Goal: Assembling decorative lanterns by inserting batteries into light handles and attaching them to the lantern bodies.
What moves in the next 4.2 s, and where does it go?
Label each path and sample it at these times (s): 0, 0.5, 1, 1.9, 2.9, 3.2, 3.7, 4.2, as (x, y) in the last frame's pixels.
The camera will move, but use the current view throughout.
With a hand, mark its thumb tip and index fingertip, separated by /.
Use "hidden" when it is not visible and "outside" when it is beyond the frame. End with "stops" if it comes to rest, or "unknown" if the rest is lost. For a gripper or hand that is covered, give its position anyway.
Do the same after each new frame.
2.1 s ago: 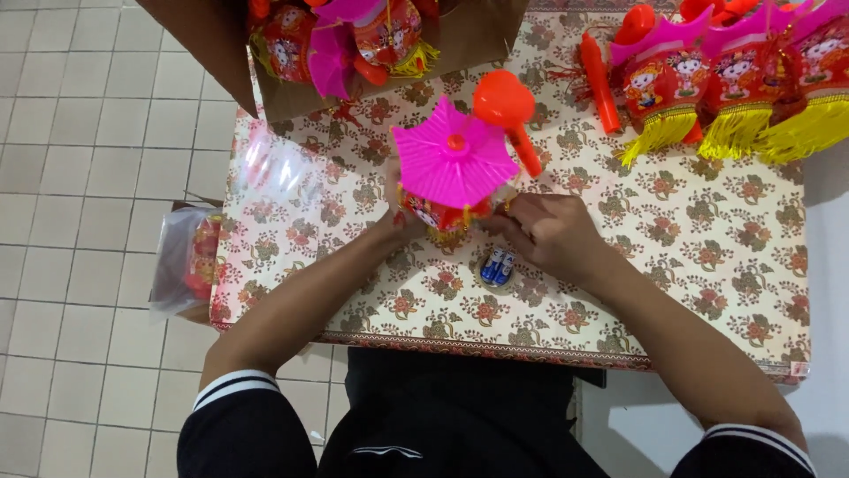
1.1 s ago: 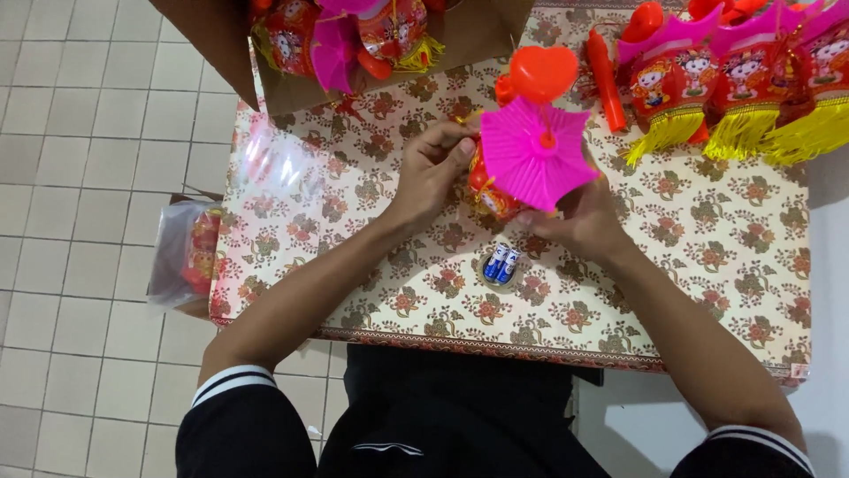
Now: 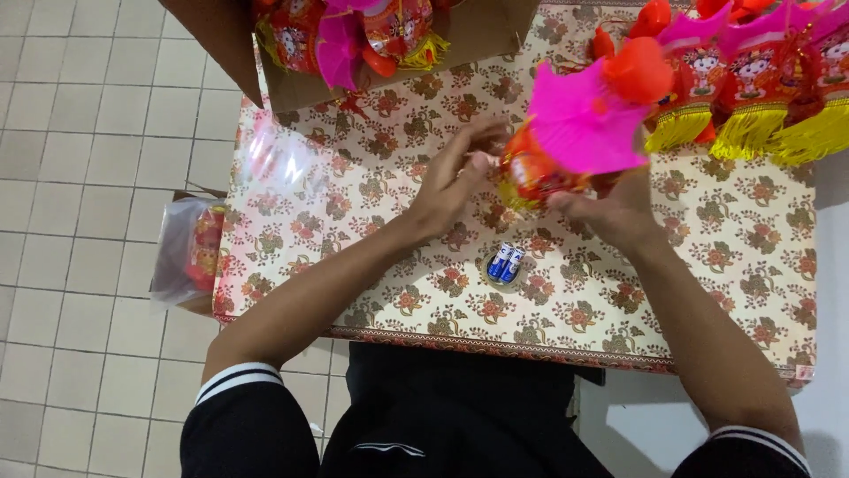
red lantern with pink roof and handle: (573, 135) (519, 138) (466, 113) (476, 125) (465, 117) (518, 159) (458, 111) (494, 159)
left hand: (486, 155)/(504, 123) (509, 214)/(491, 130) (461, 174)/(451, 116) (485, 201)/(462, 145) (472, 192)/(443, 139) (527, 219)/(486, 152) (469, 189)/(438, 117) (493, 235)/(470, 160)
right hand: (546, 213)/(567, 149) (543, 199)/(546, 135) (516, 202)/(519, 195) (516, 206)/(519, 229) (492, 226)/(515, 244) (505, 232)/(534, 227) (502, 226)/(510, 221) (509, 226)/(535, 231)

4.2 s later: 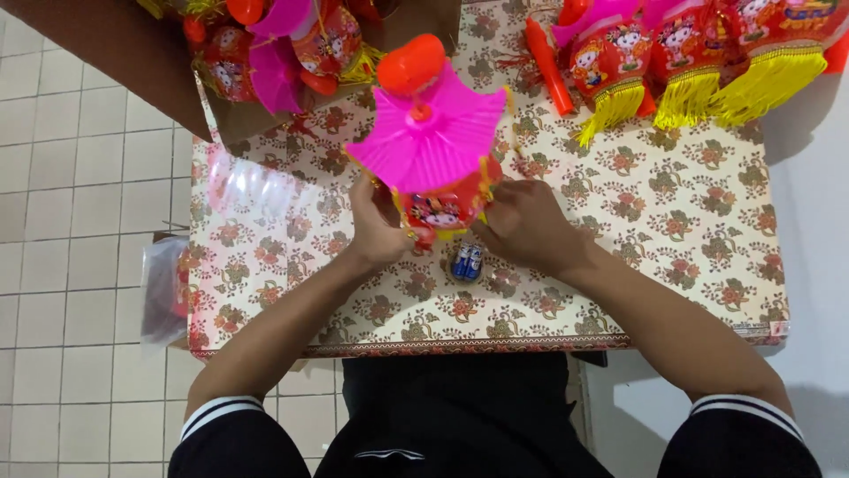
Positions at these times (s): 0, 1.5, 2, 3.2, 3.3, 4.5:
red lantern with pink roof and handle: (434, 159) (448, 191) (427, 152) (446, 129) (451, 127) (582, 75)
left hand: (444, 234)/(412, 164) (406, 252)/(432, 176) (399, 209)/(413, 147) (439, 176)/(418, 109) (439, 178)/(417, 109) (518, 120)/(506, 56)
right hand: (462, 223)/(491, 223) (471, 190)/(488, 138) (517, 165)/(496, 181) (498, 147)/(543, 76) (490, 158)/(527, 83) (576, 128)/(630, 48)

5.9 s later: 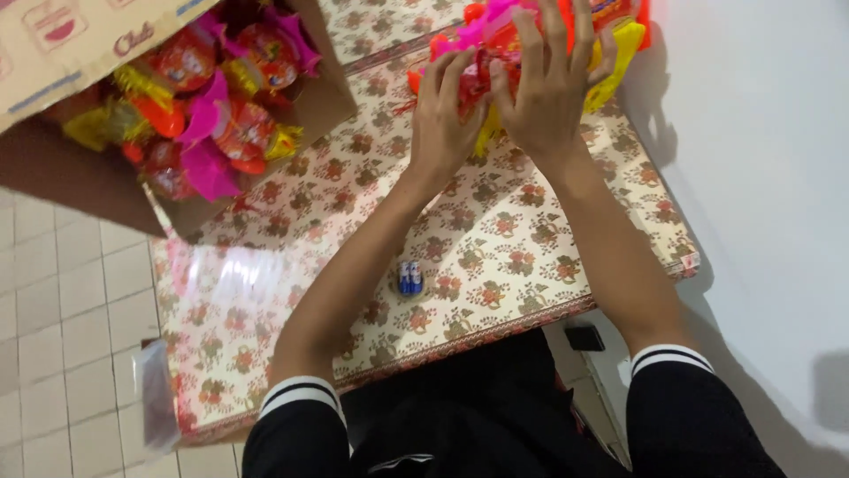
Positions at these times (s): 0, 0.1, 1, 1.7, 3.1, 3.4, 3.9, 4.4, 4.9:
red lantern with pink roof and handle: (511, 50) (490, 54) (540, 100) stops
red lantern with pink roof: (180, 170) (180, 170) (164, 147) (169, 205) (257, 202) (251, 192) stops
orange handle tube: hidden hidden hidden hidden (405, 186) (382, 218) (388, 205) stops
orange handle cap: hidden hidden hidden hidden (372, 191) (358, 224) hidden hidden hidden
left hand: (487, 91)/(469, 50) (463, 104)/(455, 70) (196, 164)/(185, 160) (117, 216)/(106, 187) (227, 212)/(195, 197) (371, 231)/(363, 197) (382, 213)/(366, 199) (379, 220)/(364, 203) (375, 216)/(362, 202)
right hand: (500, 51)/(517, 13) (474, 74)/(484, 49) (324, 174)/(339, 163) (269, 195)/(231, 150) (402, 196)/(392, 181) (395, 212)/(393, 213) (391, 212)/(394, 202) (387, 224)/(390, 200) (380, 219)/(380, 193)

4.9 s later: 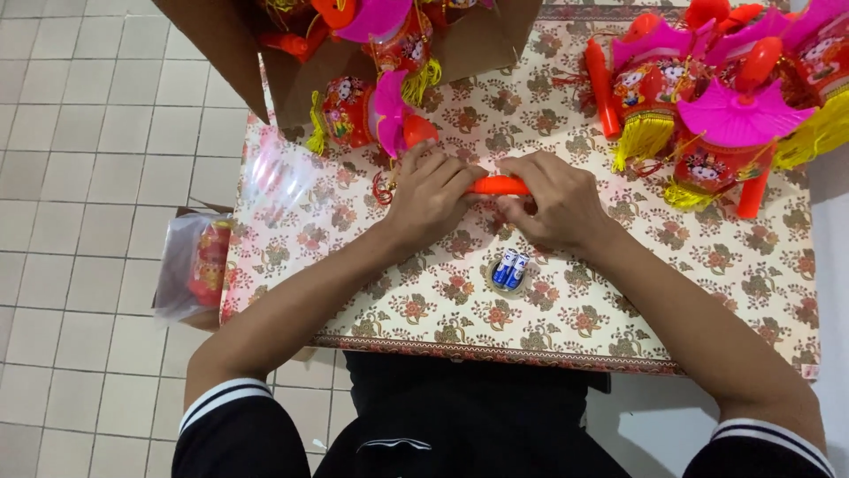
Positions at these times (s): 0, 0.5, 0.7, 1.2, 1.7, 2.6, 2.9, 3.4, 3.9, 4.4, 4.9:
orange handle tube: (504, 186) (505, 190) (497, 188) (502, 192) (504, 201) (523, 183) (514, 205) (476, 185) (482, 196) (489, 211) (490, 206)
pair of blue and white batteries: (509, 270) (509, 270) (509, 270) (509, 270) (509, 270) (509, 270) (509, 270) (509, 270) (514, 263) (524, 212) (528, 216)
left hand: (489, 192)/(481, 172) (492, 194)/(481, 173) (494, 196)/(482, 174) (492, 194)/(484, 175) (485, 194)/(467, 195) (479, 188)/(460, 191) (504, 212)/(500, 173) (486, 202)/(491, 167) (483, 208)/(485, 182) (483, 222)/(487, 207) (480, 215)/(495, 193)
right hand: (496, 198)/(504, 171) (495, 202)/(502, 179) (503, 192)/(498, 180) (496, 199)/(497, 176) (494, 210)/(495, 191) (514, 183)/(522, 180) (493, 211)/(508, 201) (522, 245)/(521, 201) (501, 275)/(501, 257) (518, 219)/(533, 197) (523, 227)/(533, 208)

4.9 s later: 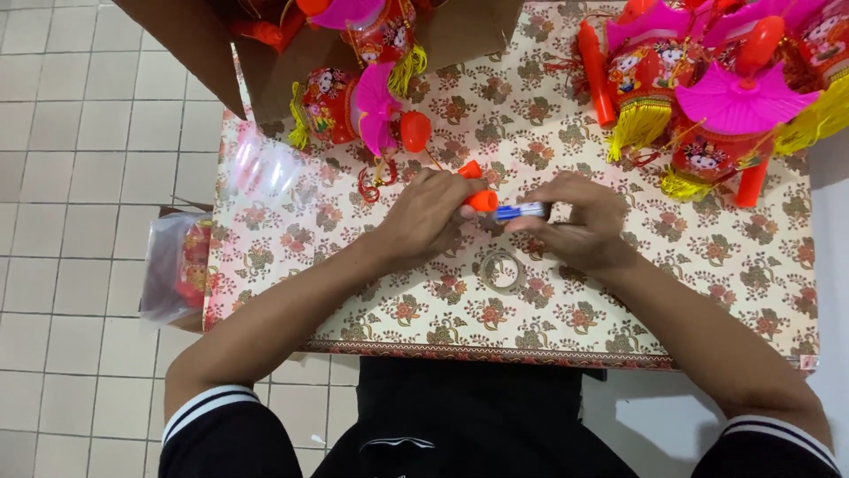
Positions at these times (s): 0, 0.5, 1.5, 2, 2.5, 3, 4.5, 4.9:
orange handle tube: (480, 202) (484, 211) (515, 180) (491, 197) (504, 206) (507, 198) (505, 202) (499, 198)
orange handle cap: (468, 170) (468, 170) (467, 184) (471, 195) stops
pair of blue and white batteries: (520, 211) (503, 208) (501, 171) hidden hidden hidden hidden hidden
left hand: (470, 212)/(485, 188) (485, 227)/(495, 198) (476, 192)/(480, 172) (480, 202)/(481, 191) (480, 213)/(486, 203) (477, 207)/(479, 199) stops
right hand: (516, 224)/(525, 203) (491, 236)/(505, 211) (508, 186)/(494, 163) (493, 202)/(493, 189) (488, 218)/(495, 197) (493, 207)/(495, 176) (495, 213)/(494, 186) (502, 202)/(492, 164)

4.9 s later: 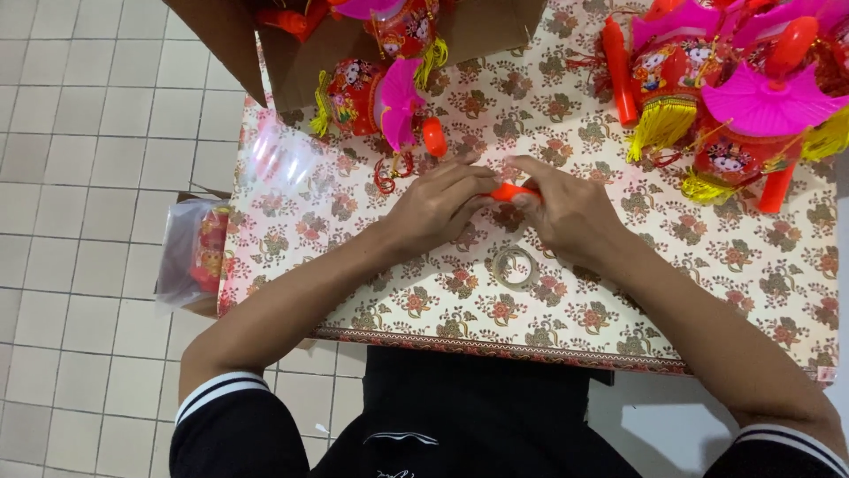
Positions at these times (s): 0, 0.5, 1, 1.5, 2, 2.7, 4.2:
orange handle cap: (495, 193) (488, 188) (485, 188) (481, 190) (489, 198) (476, 196) (481, 189)
right hand: (521, 198)/(512, 159) (511, 199)/(509, 181) (507, 200)/(508, 182) (506, 198)/(507, 181) (509, 202)/(508, 187) (515, 201)/(518, 185) (523, 191)/(519, 181)

